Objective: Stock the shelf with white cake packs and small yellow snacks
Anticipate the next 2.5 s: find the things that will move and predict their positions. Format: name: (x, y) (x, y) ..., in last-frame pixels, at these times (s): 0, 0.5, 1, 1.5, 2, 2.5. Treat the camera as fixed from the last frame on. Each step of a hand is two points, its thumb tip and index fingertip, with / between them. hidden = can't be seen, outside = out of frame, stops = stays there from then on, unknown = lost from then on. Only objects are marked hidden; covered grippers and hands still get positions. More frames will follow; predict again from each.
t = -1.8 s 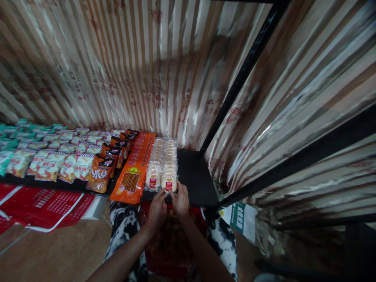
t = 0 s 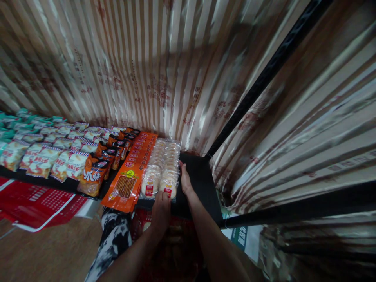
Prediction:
left hand: (168, 197)/(169, 198) (166, 193)/(169, 195) (167, 192)/(169, 193) (165, 197)/(169, 197) (147, 191)/(144, 183) (147, 187)/(147, 178)

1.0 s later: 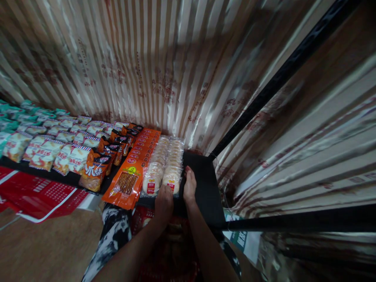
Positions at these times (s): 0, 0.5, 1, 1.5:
left hand: (168, 191)/(170, 192) (166, 196)/(171, 196) (149, 189)/(145, 180) (149, 185)/(149, 175)
right hand: (191, 174)/(188, 169) (173, 197)/(167, 194) (171, 195)/(168, 189) (170, 196)/(168, 189)

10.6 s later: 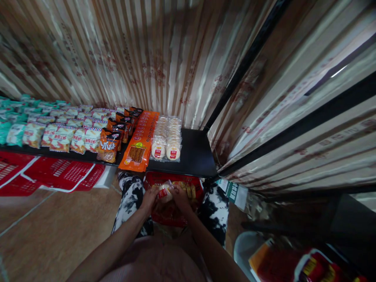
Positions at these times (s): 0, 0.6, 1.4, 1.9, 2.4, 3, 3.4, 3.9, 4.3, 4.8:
white cake pack with red label: (164, 193) (165, 193) (164, 188) (166, 186) (166, 182) (167, 177) (167, 173) (168, 170) (173, 166) (175, 161)
right hand: (171, 188)/(169, 189) (170, 188)/(168, 187) (171, 189)/(169, 188) (170, 189)/(170, 185) (171, 185)/(169, 181) (171, 179)/(170, 175) (172, 174)/(171, 171) (172, 171)/(172, 169) (177, 168)/(177, 168) (178, 163)/(178, 161)

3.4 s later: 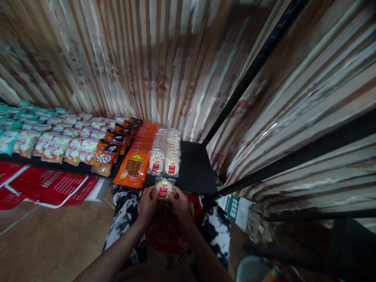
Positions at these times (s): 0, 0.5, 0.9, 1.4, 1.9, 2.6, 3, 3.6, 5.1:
white cake pack with red label: (164, 190) (165, 187) (170, 183) (172, 178) (171, 173) (171, 171) stops
left hand: (157, 190)/(158, 188) (157, 189)/(158, 185) (160, 192)/(162, 184) (163, 190)/(168, 181) (166, 188)/(171, 178) (166, 187)/(172, 179) (167, 189)/(173, 181) (169, 187)/(173, 180) (157, 178)/(161, 172)
right hand: (169, 192)/(168, 188) (169, 189)/(169, 186) (174, 186)/(175, 184) (175, 179)/(176, 177) (175, 176)/(176, 174) (176, 180)/(173, 177) (175, 180)/(170, 178) (175, 180)/(170, 177) (173, 176)/(168, 173)

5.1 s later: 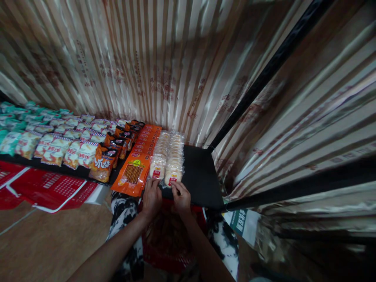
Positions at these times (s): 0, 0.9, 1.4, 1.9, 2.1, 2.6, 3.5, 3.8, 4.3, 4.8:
left hand: (157, 187)/(161, 180) (161, 180)/(157, 169) (173, 183)/(164, 169) (172, 181)/(163, 168) (172, 181)/(163, 168) (172, 179)/(163, 167) stops
right hand: (174, 186)/(169, 182) (175, 185)/(170, 182) (179, 185)/(176, 186) (177, 151)/(175, 147) (172, 149)/(172, 144) (173, 148)/(171, 146) (172, 146)/(172, 145) (163, 146)/(161, 142) (157, 145)/(157, 147) (158, 142)/(158, 140)

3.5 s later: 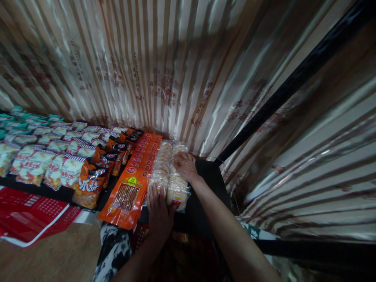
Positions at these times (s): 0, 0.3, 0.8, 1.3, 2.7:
right hand: (173, 161)/(173, 158) (162, 161)/(161, 155) (156, 160)/(155, 160) (157, 155)/(157, 152) (184, 155)/(183, 150)

